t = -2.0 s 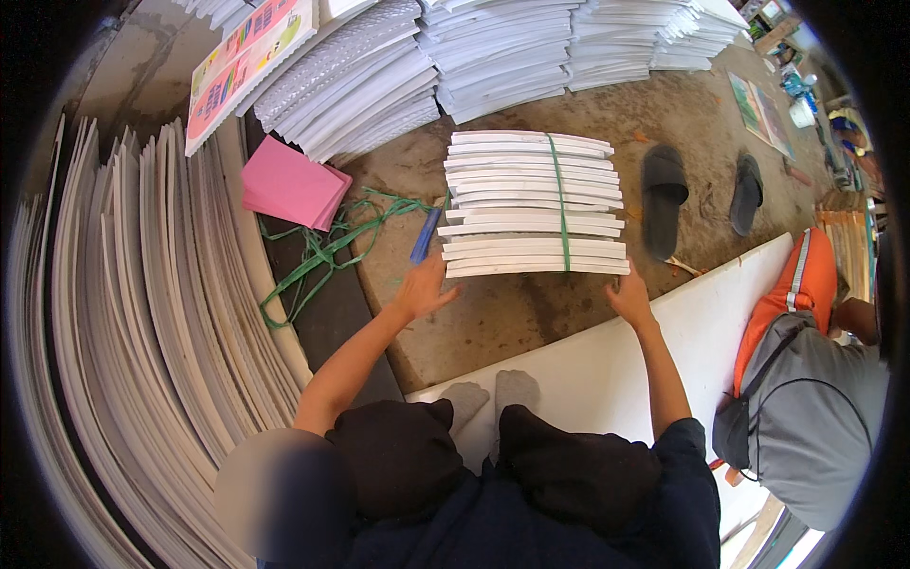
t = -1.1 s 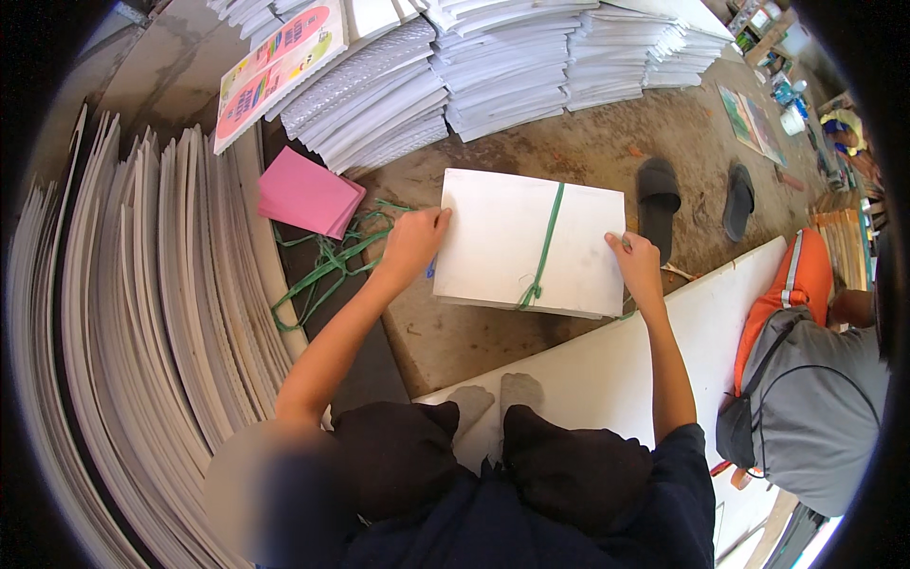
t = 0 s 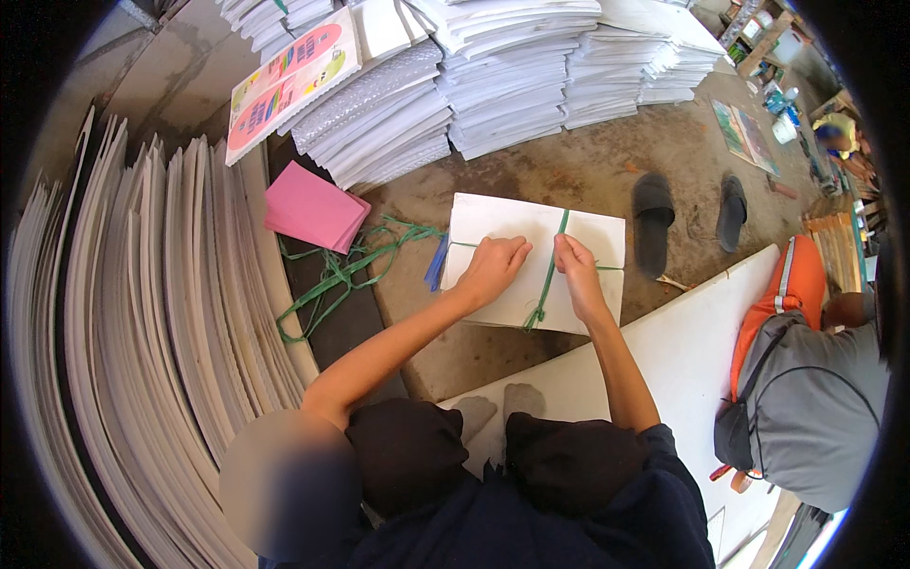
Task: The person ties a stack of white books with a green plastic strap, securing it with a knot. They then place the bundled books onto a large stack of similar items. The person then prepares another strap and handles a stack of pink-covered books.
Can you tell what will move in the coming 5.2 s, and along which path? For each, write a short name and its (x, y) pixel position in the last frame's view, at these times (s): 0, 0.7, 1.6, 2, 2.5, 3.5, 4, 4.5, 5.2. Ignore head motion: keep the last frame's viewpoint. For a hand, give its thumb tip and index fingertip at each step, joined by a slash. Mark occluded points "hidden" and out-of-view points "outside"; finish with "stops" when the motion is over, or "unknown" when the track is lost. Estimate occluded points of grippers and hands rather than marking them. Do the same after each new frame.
green plastic strap: (603, 267) (576, 250) (554, 255) (556, 258) (550, 256) (577, 245) (572, 240) (532, 227) (519, 245)
left hand: (531, 249)/(515, 257) (550, 272)/(534, 263) (549, 263)/(537, 259) (549, 262)/(538, 260) (544, 251)/(532, 244) (526, 236)/(524, 233) (519, 241)/(522, 234) (509, 228)/(499, 220) (522, 226)/(506, 214)
right hand: (560, 234)/(560, 259) (572, 259)/(566, 251) (562, 266)/(558, 263) (570, 267)/(572, 261) (555, 258)/(572, 244) (575, 249)/(569, 252) (572, 239)/(562, 248) (537, 225)/(534, 235) (500, 252)/(511, 230)

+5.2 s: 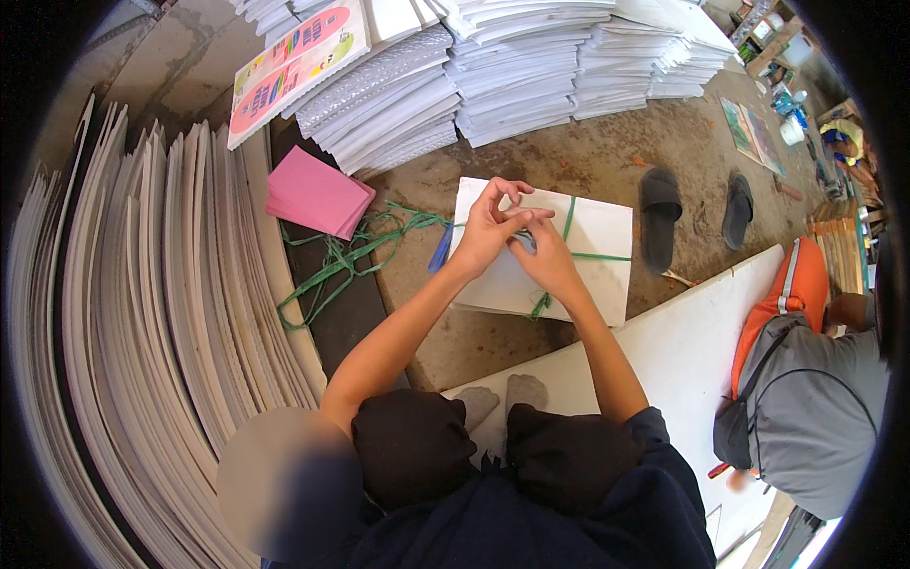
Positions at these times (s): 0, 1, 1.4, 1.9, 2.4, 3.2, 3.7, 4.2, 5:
green plastic strap: (526, 235) (515, 229) (510, 219) (492, 222) (493, 222) (495, 227) (498, 227) (491, 229) (502, 241)
left hand: (529, 216)/(514, 203) (505, 228)/(505, 228) (498, 213)/(490, 216) (482, 230)/(476, 222) (493, 233)/(482, 227) (487, 225)/(479, 222) (491, 222)/(480, 221) (489, 219)/(482, 219) (463, 214)/(454, 203)
right hand: (506, 241)/(517, 219) (519, 229)/(522, 233) (520, 214)/(527, 213) (495, 202)/(503, 202) (488, 192)/(498, 193) (504, 229)/(493, 202) (520, 235)/(512, 192) (500, 248)/(489, 236) (517, 256)/(527, 263)

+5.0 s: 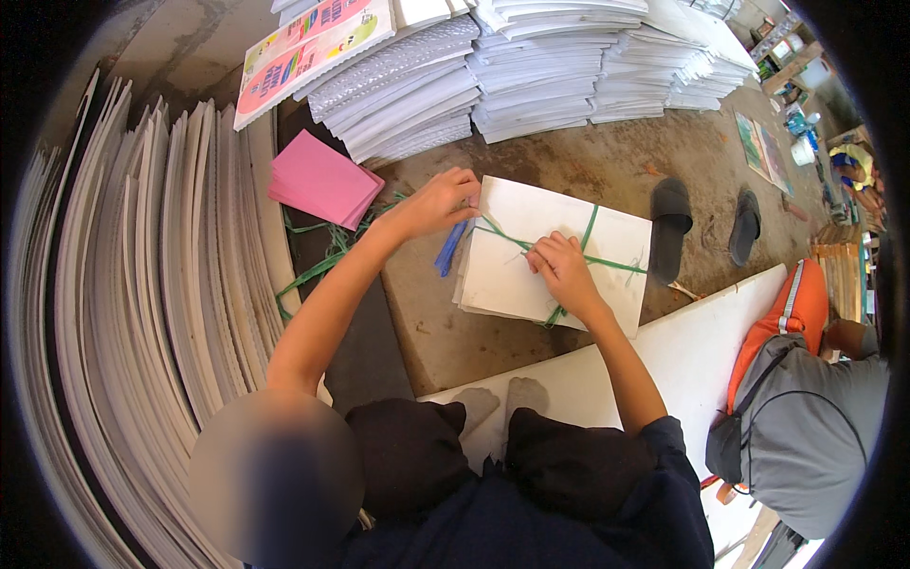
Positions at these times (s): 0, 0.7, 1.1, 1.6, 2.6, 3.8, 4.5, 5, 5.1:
left hand: (479, 213)/(470, 201) (495, 226)/(488, 219) (498, 246)/(503, 239) (508, 236)/(502, 241) (510, 225)/(509, 237) (503, 247)/(498, 243) (495, 249)/(492, 252) (495, 251)/(493, 243) (497, 255)/(498, 245)
right hand: (531, 260)/(541, 268) (525, 261)/(533, 265) (527, 256)/(535, 270) (520, 266)/(528, 271) (517, 268)/(523, 269) (517, 251)/(521, 220) (512, 253)/(516, 244) (513, 247)/(529, 233) (513, 245)/(529, 231)

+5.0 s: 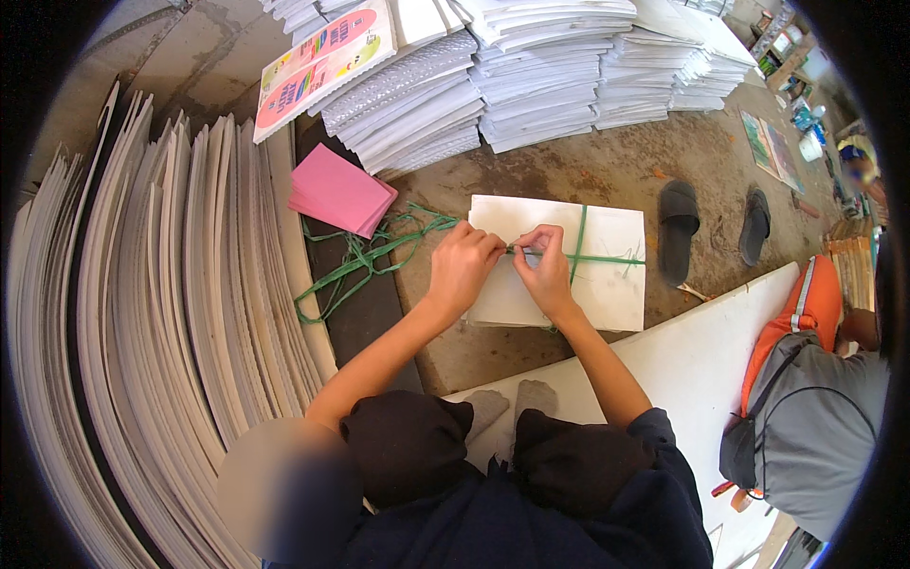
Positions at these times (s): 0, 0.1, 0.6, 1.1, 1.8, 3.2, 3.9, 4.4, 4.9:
right hand: (517, 249)/(532, 234) (518, 247)/(532, 233) (520, 257)/(531, 238) (528, 248)/(528, 237) (532, 238)/(548, 231) (546, 261)/(554, 255) (523, 239)/(536, 217) (520, 251)/(523, 243) (523, 241)/(534, 224)

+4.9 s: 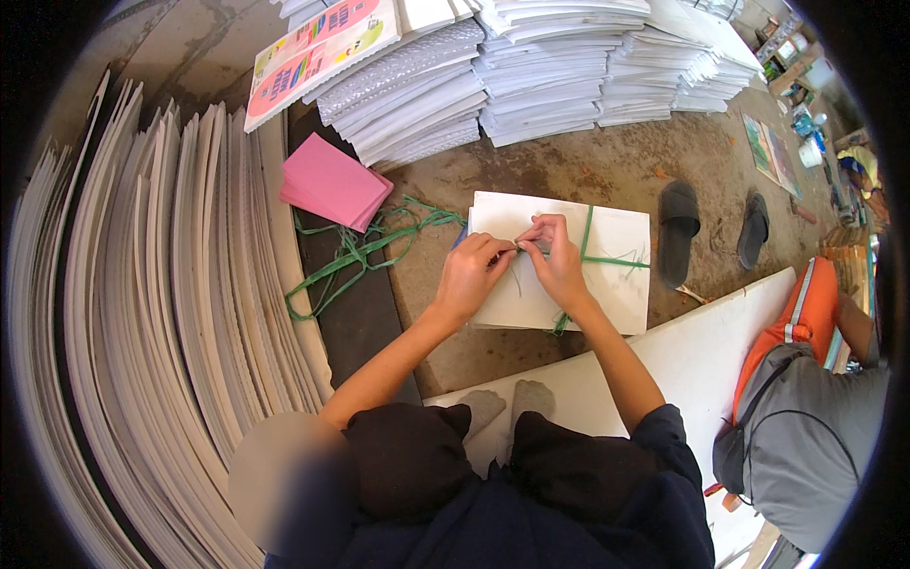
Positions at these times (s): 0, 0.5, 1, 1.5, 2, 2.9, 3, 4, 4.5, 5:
bundle of white books: (557, 262) (557, 262) (557, 262) (558, 263) (553, 273) (553, 225) (554, 225) hidden hidden hidden
green plastic strap: (518, 246) (519, 245) (520, 252) (540, 254) (539, 252) (526, 227) (527, 226) hidden hidden hidden
left hand: (510, 256)/(510, 243) (510, 248)/(511, 244) (476, 257)/(478, 248) (514, 262)/(513, 243) (523, 263)/(507, 246) (497, 240)/(487, 201) (499, 239)/(490, 200) unknown
right hand: (526, 241)/(538, 224) (521, 252)/(533, 232) (557, 239)/(563, 230) (571, 260)/(578, 233) (560, 257)/(565, 234) (549, 244)/(554, 228) (551, 243)/(556, 228) unknown

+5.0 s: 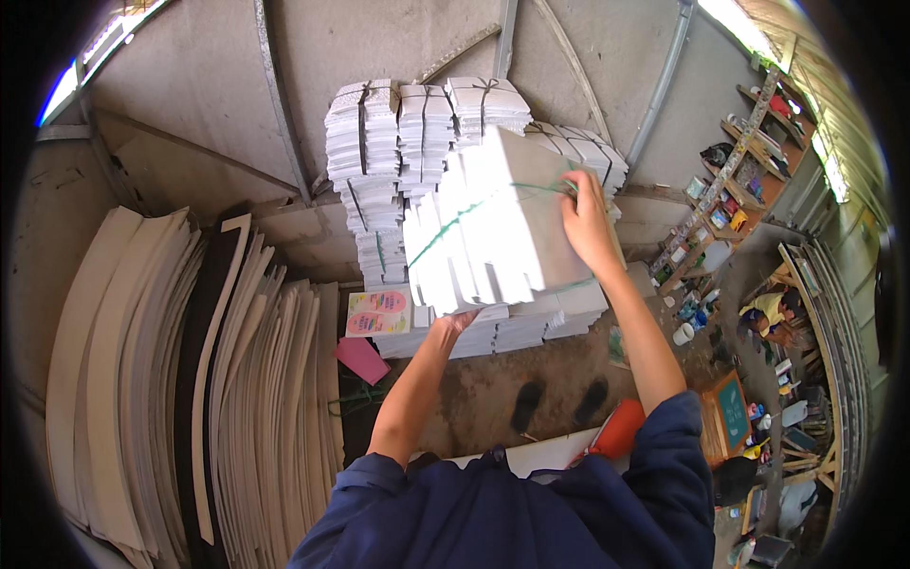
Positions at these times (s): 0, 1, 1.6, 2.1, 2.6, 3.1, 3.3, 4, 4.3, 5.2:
bundle of white books: (500, 225) (590, 177) (588, 119) (566, 118) (577, 110) (568, 108) (562, 109) (557, 104) (562, 102) (532, 105)
green plastic strap: (491, 196) (558, 117) (572, 78) (565, 82) (567, 81) (563, 77) (558, 75) (553, 73) (557, 74) (509, 86)
left hand: (451, 261)/(480, 255) (555, 150)/(561, 134) (571, 85)/(558, 81) (557, 86)/(555, 85) (546, 105)/(532, 96) (544, 104)/(532, 94) (548, 105)/(534, 96) (549, 111)/(534, 93) (557, 122)/(543, 100) (400, 300)/(379, 282)
right hand: (567, 195)/(573, 180) (659, 214)/(655, 196) (625, 155)/(616, 141) (584, 155)/(585, 149) (620, 116)/(606, 104) (598, 115)/(586, 108) (590, 116)/(574, 114) (575, 111)/(577, 105) (575, 124)/(590, 115) (488, 327)/(489, 311)

